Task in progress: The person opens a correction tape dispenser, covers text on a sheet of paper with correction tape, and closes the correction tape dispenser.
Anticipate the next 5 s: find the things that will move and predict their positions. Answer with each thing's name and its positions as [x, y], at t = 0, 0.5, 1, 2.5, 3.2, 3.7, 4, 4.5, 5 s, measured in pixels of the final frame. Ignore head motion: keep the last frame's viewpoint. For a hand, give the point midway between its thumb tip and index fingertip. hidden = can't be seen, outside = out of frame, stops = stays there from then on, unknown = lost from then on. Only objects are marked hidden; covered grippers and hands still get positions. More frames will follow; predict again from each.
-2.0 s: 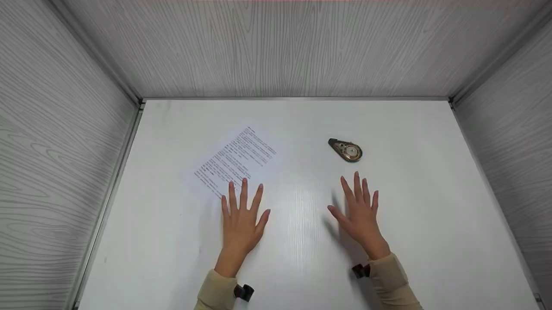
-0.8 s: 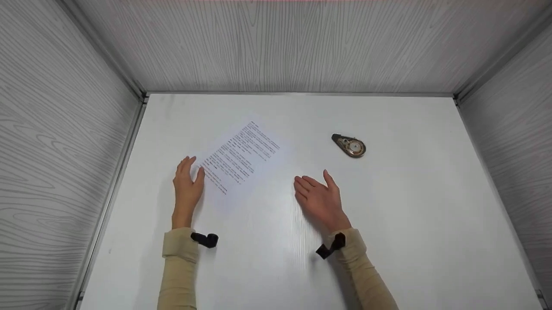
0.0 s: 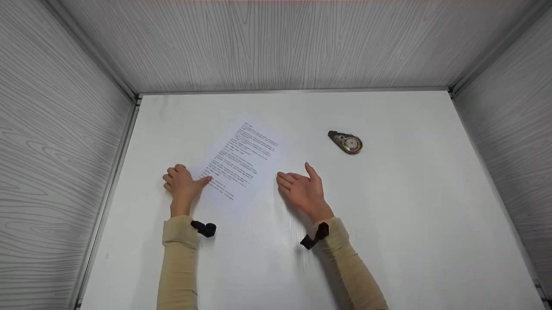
printed sheet of paper: [241, 162] [240, 163] [240, 164] [296, 171] stops
left hand: [194, 170] [197, 177] [197, 182] [269, 200] [269, 196] stops
right hand: [293, 165] [290, 165] [285, 168] [323, 182] [328, 181] [328, 182] [336, 170] [345, 133] [339, 139]

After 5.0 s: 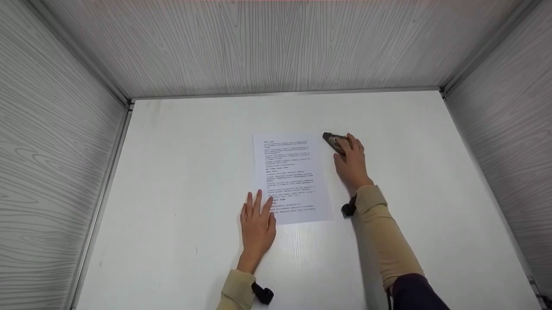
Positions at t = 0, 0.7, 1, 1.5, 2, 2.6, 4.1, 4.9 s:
correction tape dispenser: [339, 144] [339, 154] [334, 158] [316, 178] [304, 191] [295, 200] stops
small dark dispenser cap: [327, 136] [325, 145] [320, 148] [301, 166] [288, 180] [278, 187] [273, 187] [236, 189]
left hand: [268, 201] [268, 201] [269, 201] [268, 201] [267, 199] [272, 182] [270, 183] [238, 181]
right hand: [333, 142] [332, 151] [326, 157] [307, 177] [295, 192] [285, 199] stops

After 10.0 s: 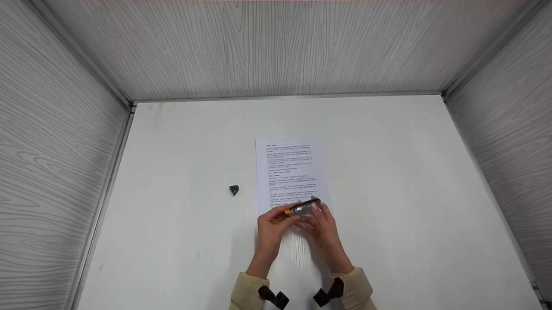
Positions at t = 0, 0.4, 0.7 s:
correction tape dispenser: [304, 208] [311, 213] [314, 212]

